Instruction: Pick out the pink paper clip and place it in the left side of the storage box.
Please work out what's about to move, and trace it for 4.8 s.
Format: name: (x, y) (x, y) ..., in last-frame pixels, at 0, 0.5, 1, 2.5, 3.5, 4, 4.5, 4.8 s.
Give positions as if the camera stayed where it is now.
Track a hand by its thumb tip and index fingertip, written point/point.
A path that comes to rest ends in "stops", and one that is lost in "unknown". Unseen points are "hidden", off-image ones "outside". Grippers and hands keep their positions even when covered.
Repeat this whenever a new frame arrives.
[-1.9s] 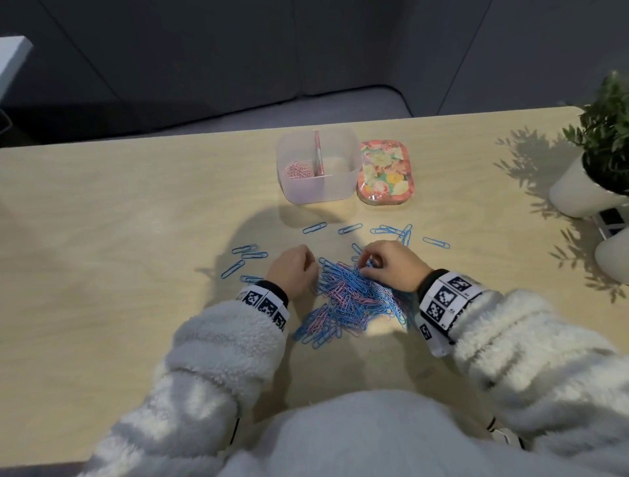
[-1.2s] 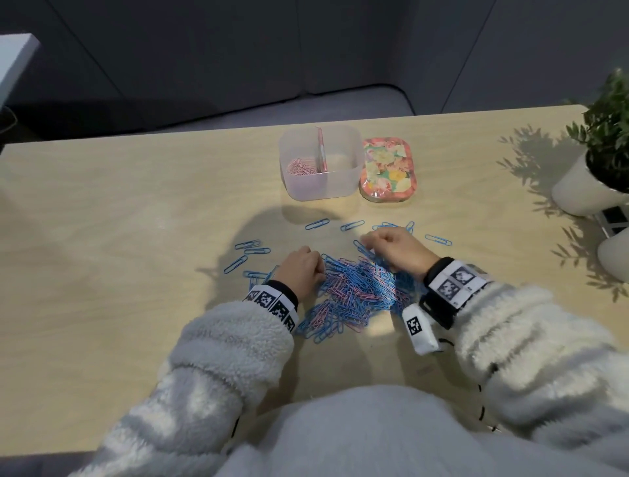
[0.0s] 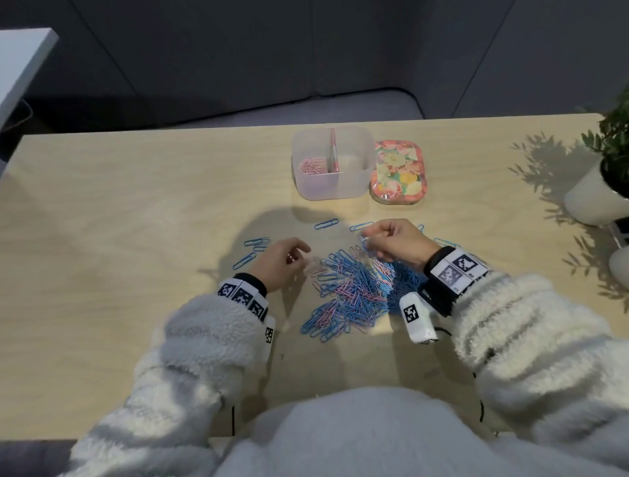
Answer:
bunch of pink paper clips: (368, 239) (368, 238) (368, 237) (373, 237) (395, 241) (402, 248) (377, 204) (329, 151)
left hand: (305, 257)/(309, 253) (293, 251)/(298, 266) (318, 264)/(311, 267) (321, 287)/(316, 285) (326, 153)/(320, 154) (357, 221)/(354, 221) (334, 234)/(331, 234) (313, 199)/(315, 199)
right hand: (368, 245)/(364, 243) (355, 250)/(362, 255) (365, 242)/(362, 243) (371, 247)/(371, 248) (391, 250)/(396, 254) (386, 258)/(387, 254) (375, 196)/(366, 203) (327, 140)/(321, 136)

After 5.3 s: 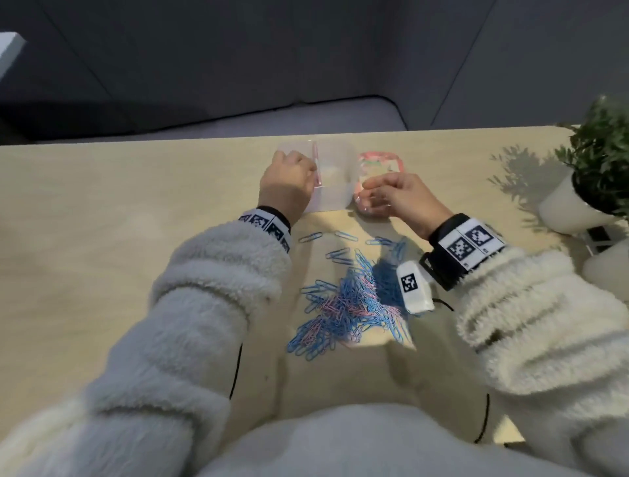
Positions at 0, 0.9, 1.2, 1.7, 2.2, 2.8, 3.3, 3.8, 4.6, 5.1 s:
left hand: (310, 172)/(314, 173) (345, 292)/(344, 286) (366, 273)/(367, 271) (344, 266)/(346, 264) (358, 267)/(361, 265) (350, 272)/(351, 268) (344, 250)/(349, 262) (349, 281)/(351, 277) (371, 280)/(358, 283) (363, 271)/(360, 276)
right hand: (378, 193)/(365, 188) (403, 270)/(404, 270) (412, 265)/(410, 260) (394, 272)/(399, 268) (421, 260)/(407, 264) (368, 281)/(377, 283) (366, 279)/(366, 276) (367, 277)/(371, 279) (373, 283)/(384, 285) (423, 285)/(414, 279)

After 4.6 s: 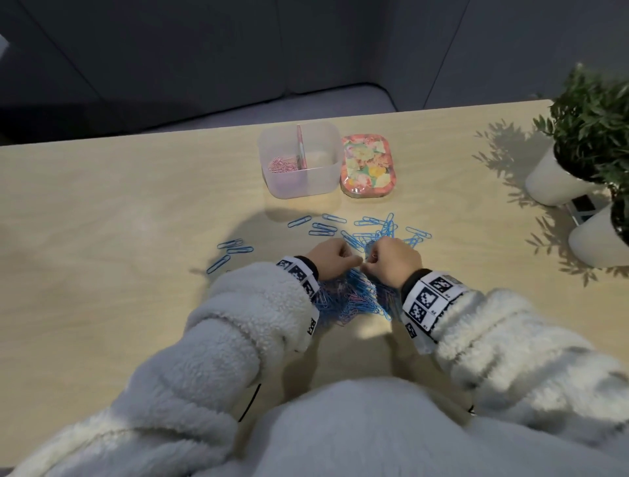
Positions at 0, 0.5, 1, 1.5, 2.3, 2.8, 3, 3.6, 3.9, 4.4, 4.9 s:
bunch of pink paper clips: hidden hidden (385, 292) (407, 267) (400, 287) (392, 288) (406, 256) (300, 158) (279, 165) hidden hidden
bunch of pink paper clips: hidden hidden hidden hidden hidden hidden hidden (290, 245) (260, 226) (275, 152) hidden
left hand: (359, 259)/(346, 262) (352, 251)/(349, 256) (350, 258)/(346, 256) (332, 245)/(335, 256) (366, 279)/(367, 275) (356, 278)/(349, 270) (348, 266)/(348, 266) (303, 243)/(298, 249) (271, 221)/(269, 227) (277, 152)/(279, 155) (259, 153)/(276, 143)
right hand: (362, 262)/(373, 263) (410, 261)/(401, 255) (382, 291)/(388, 289) (405, 263)/(396, 259) (388, 295)/(394, 292) (385, 294)/(396, 291) (396, 267)/(407, 269) (295, 157)/(303, 155) (278, 165)/(285, 165) (309, 131)/(295, 140) (417, 255)/(408, 257)

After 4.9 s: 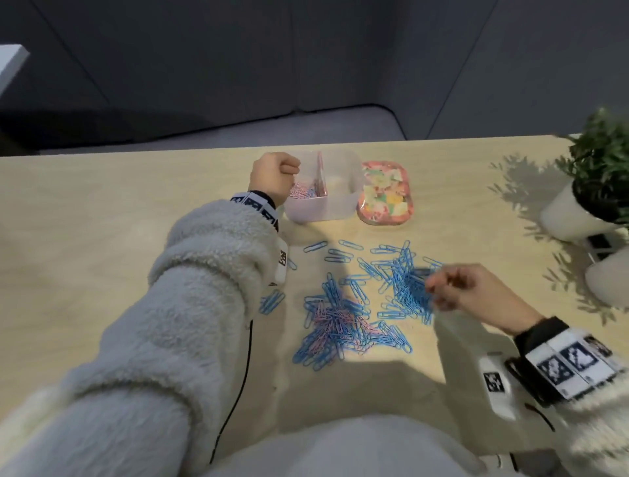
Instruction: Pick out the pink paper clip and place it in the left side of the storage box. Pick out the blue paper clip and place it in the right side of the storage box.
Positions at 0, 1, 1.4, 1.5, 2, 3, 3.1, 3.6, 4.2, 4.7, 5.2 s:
translucent divided storage box: (321, 185) (327, 204) (330, 207) (330, 207) (320, 199) stops
bunch of pink paper clips: hidden hidden hidden hidden hidden hidden hidden hidden (414, 317) (368, 266) (356, 275)
left hand: (281, 178)/(297, 168) (297, 230)/(286, 201) (305, 224)/(287, 205) (303, 226)/(287, 205) (294, 203)/(297, 192) (326, 297)/(328, 290) (326, 291)/(327, 287) (342, 285)/(337, 282) (351, 296)/(349, 291) (293, 250)/(305, 253) (288, 238)/(290, 233)
right hand: (438, 289)/(429, 291) (336, 236)/(340, 239) (304, 227)/(311, 226) (303, 227)/(309, 226) (321, 195)/(320, 195) (381, 295)/(378, 293) (381, 299)/(381, 299) (430, 274)/(415, 277) (407, 324)/(409, 328) (379, 264)/(366, 269) (326, 275)/(333, 274)

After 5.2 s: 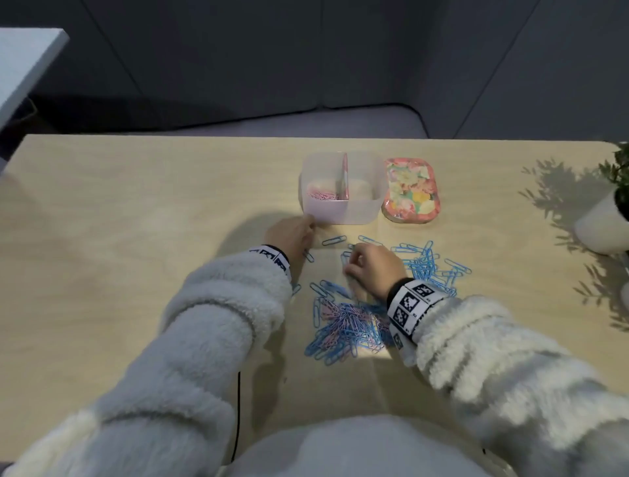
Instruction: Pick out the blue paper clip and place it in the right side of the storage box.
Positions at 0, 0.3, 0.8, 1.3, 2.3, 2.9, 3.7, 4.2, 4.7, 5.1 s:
bunch of pink paper clips: (375, 272) (368, 277) (368, 283) (378, 279) hidden hidden hidden (367, 289) (364, 261) (361, 237)
bunch of pink paper clips: hidden hidden hidden hidden hidden hidden hidden hidden (320, 307) (312, 278)
left hand: (307, 229)/(309, 226) (304, 228)/(304, 228) (293, 244)/(288, 243) (292, 248)/(286, 253) (327, 306)/(327, 302) (318, 285)/(316, 287) (320, 315)/(310, 315) (333, 307)/(323, 302) (317, 302)/(313, 300) (311, 277)/(309, 283)
right hand: (344, 270)/(351, 269) (360, 288)/(365, 292) (362, 296)/(366, 301) (371, 282)/(380, 289) (350, 319)/(355, 313) (345, 282)/(350, 282) (326, 303)/(337, 301) (372, 289)/(360, 283) (338, 324)/(339, 319) (357, 229)/(361, 235)

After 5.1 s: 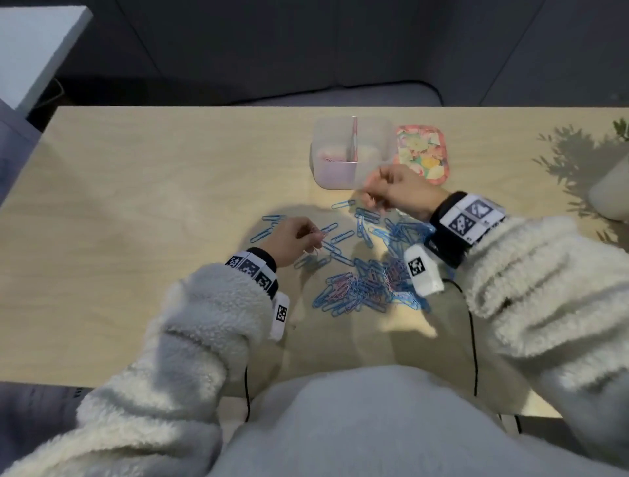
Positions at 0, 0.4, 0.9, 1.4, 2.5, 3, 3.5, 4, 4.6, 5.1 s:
bunch of pink paper clips: (368, 196) (332, 155) hidden hidden hidden hidden hidden hidden hidden hidden
bunch of pink paper clips: (320, 236) (319, 185) hidden hidden hidden hidden hidden hidden hidden hidden
bunch of pink paper clips: hidden hidden hidden hidden hidden (385, 252) (355, 286) (377, 278) hidden hidden
left hand: (320, 235)/(318, 240) (316, 184)/(323, 189) (339, 136)/(336, 142) (326, 270)/(327, 266) (351, 272)/(343, 267) (338, 270)/(336, 265) (334, 260)/(331, 269) (342, 277)/(341, 276) (343, 283)/(340, 278) (329, 219)/(330, 218)
right hand: (364, 187)/(367, 192) (343, 112)/(332, 126) (387, 174)/(377, 166) (355, 278)/(350, 276) (370, 254)/(371, 262) (374, 257)/(373, 256) (351, 292)/(353, 285) (384, 273)/(374, 274) (358, 305)/(364, 304) (361, 291)/(362, 287)

